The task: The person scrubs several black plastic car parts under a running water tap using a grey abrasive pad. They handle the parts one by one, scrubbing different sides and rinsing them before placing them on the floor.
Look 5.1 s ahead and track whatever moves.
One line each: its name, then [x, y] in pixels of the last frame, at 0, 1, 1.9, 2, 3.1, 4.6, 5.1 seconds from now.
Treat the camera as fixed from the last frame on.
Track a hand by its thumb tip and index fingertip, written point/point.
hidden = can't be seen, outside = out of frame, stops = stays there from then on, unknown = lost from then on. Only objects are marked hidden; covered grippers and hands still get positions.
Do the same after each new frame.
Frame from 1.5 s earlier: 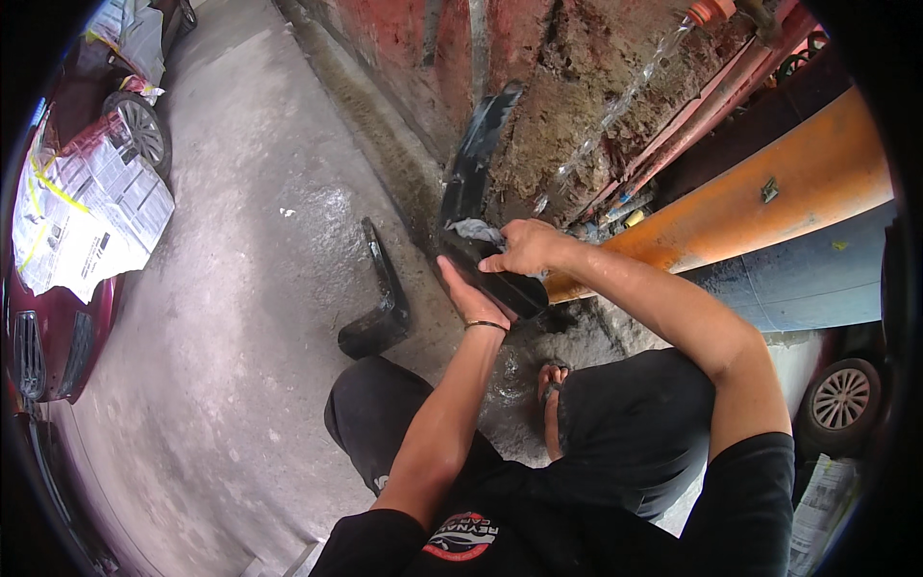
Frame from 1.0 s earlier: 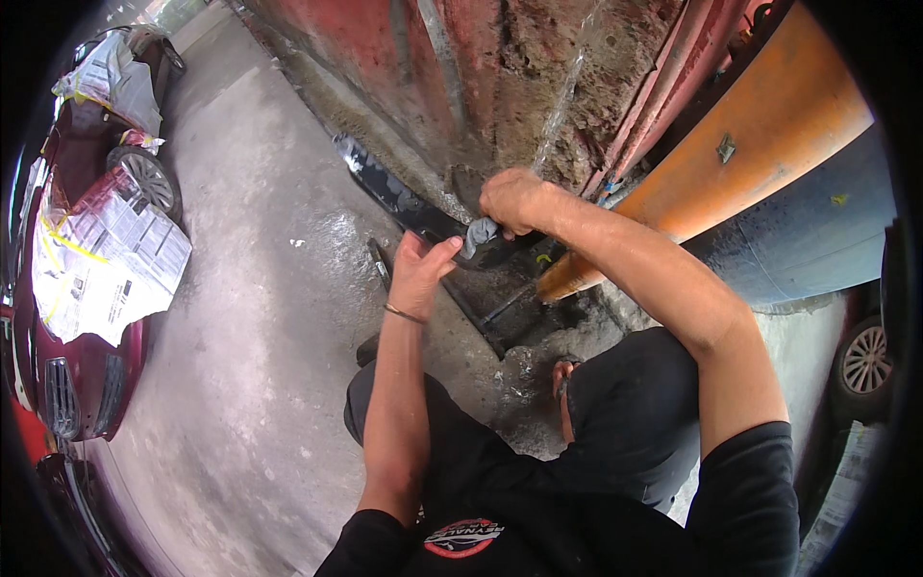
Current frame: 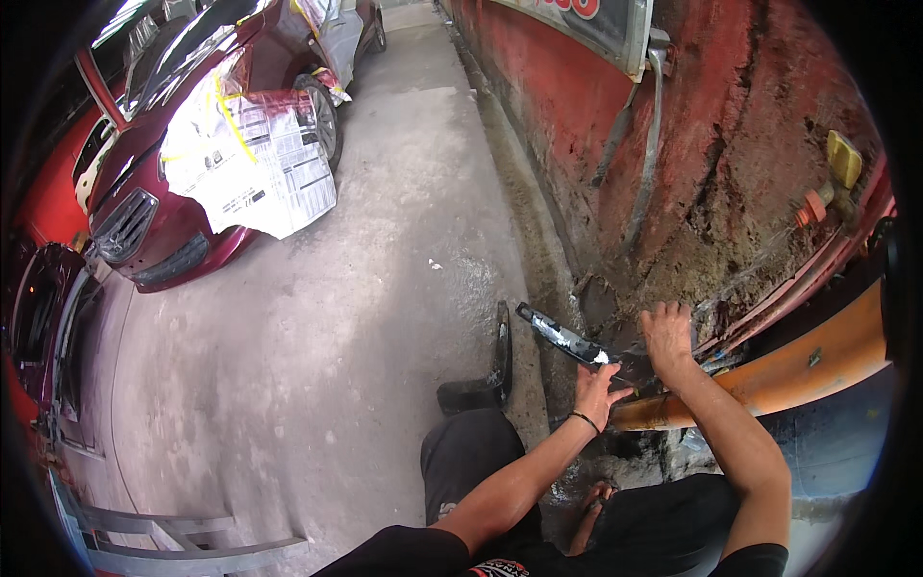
black L-shaped plastic car part: [591, 355] [599, 365] [598, 357] [597, 357] [594, 357] [612, 357] [604, 361]
right hand: [655, 330]/[655, 321] [642, 351]/[641, 344] [639, 358]/[639, 350] [634, 363]/[636, 354] [629, 368]/[637, 349] [651, 351]/[650, 335] [649, 358]/[646, 341]

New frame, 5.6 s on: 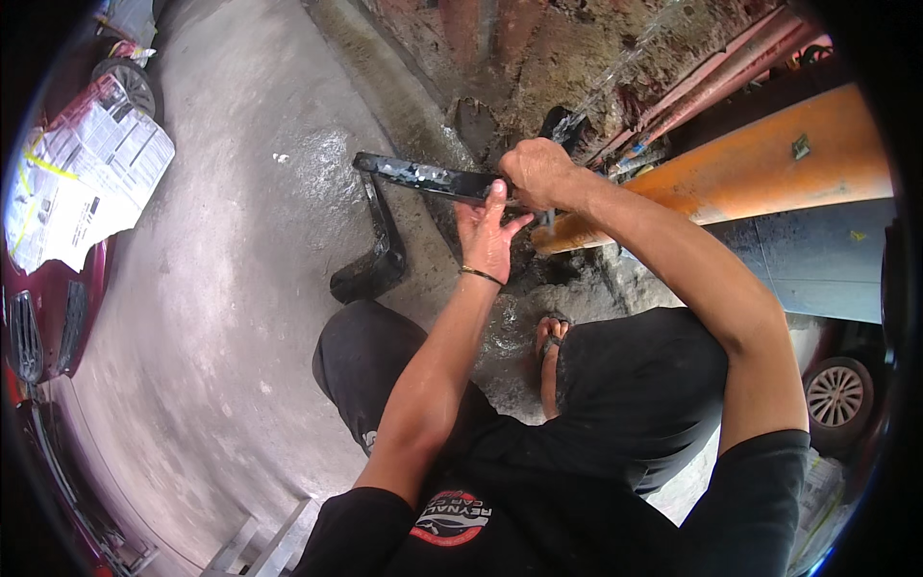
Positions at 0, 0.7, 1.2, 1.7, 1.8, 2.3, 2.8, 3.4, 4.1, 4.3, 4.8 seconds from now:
black L-shaped plastic car part: [473, 186] [435, 158] [438, 169] [442, 163] [433, 161] [431, 153] [429, 144] [436, 179] [440, 178] [449, 178] [425, 161]
grey abrasive pad: hidden hidden [494, 211] [468, 180] [455, 179] [455, 190] [427, 130] hidden hidden hidden hidden
left hand: [497, 185]/[483, 180] [469, 176]/[442, 149] [466, 185]/[443, 158] [461, 180]/[451, 158] [448, 174]/[441, 152] [422, 156]/[421, 139] [418, 150]/[419, 132] [395, 153]/[424, 149] [410, 171]/[437, 160] [397, 158]/[428, 148] [401, 136]/[408, 139]
right hand: [524, 190]/[525, 178] [528, 140]/[526, 138] [476, 189]/[480, 179] [465, 186]/[460, 170] [467, 184]/[463, 170] [461, 193]/[452, 178] [438, 146]/[417, 118] [512, 173]/[511, 165] [493, 207]/[485, 198] [496, 206]/[494, 189] [567, 150]/[567, 140]

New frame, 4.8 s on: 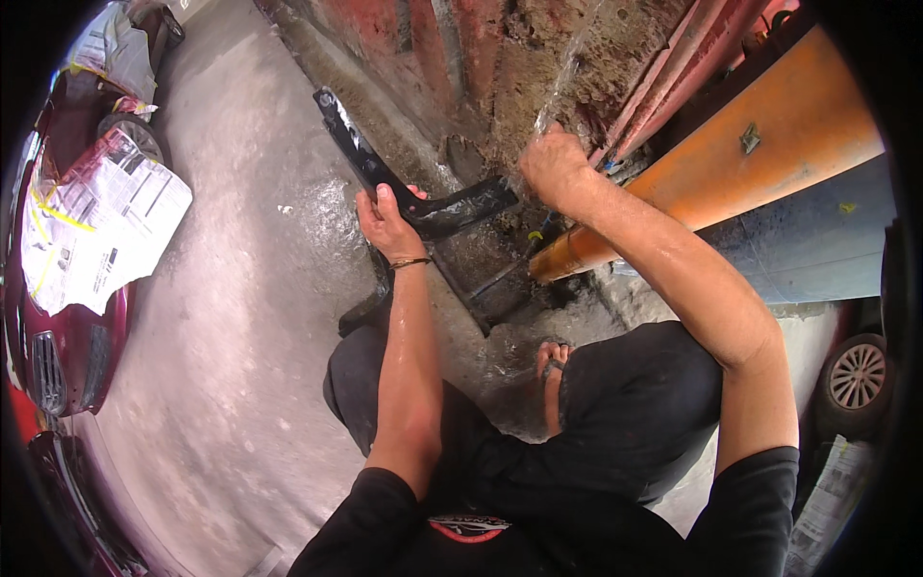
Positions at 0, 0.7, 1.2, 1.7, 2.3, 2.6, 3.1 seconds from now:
black L-shaped plastic car part: [407, 206] [393, 191] [434, 201] [435, 203] [433, 204] [427, 203] [420, 205]
left hand: [381, 185]/[389, 187] [403, 174]/[397, 174] [433, 177]/[433, 183] [455, 194]/[445, 196] [446, 189]/[442, 193] [434, 190]/[436, 197] [430, 195]/[429, 200]
right hand: [541, 177]/[542, 167] [549, 218]/[545, 206] [535, 199]/[535, 193] [496, 237]/[510, 229] [508, 217]/[514, 202] [509, 218]/[514, 206] [504, 223]/[501, 206]

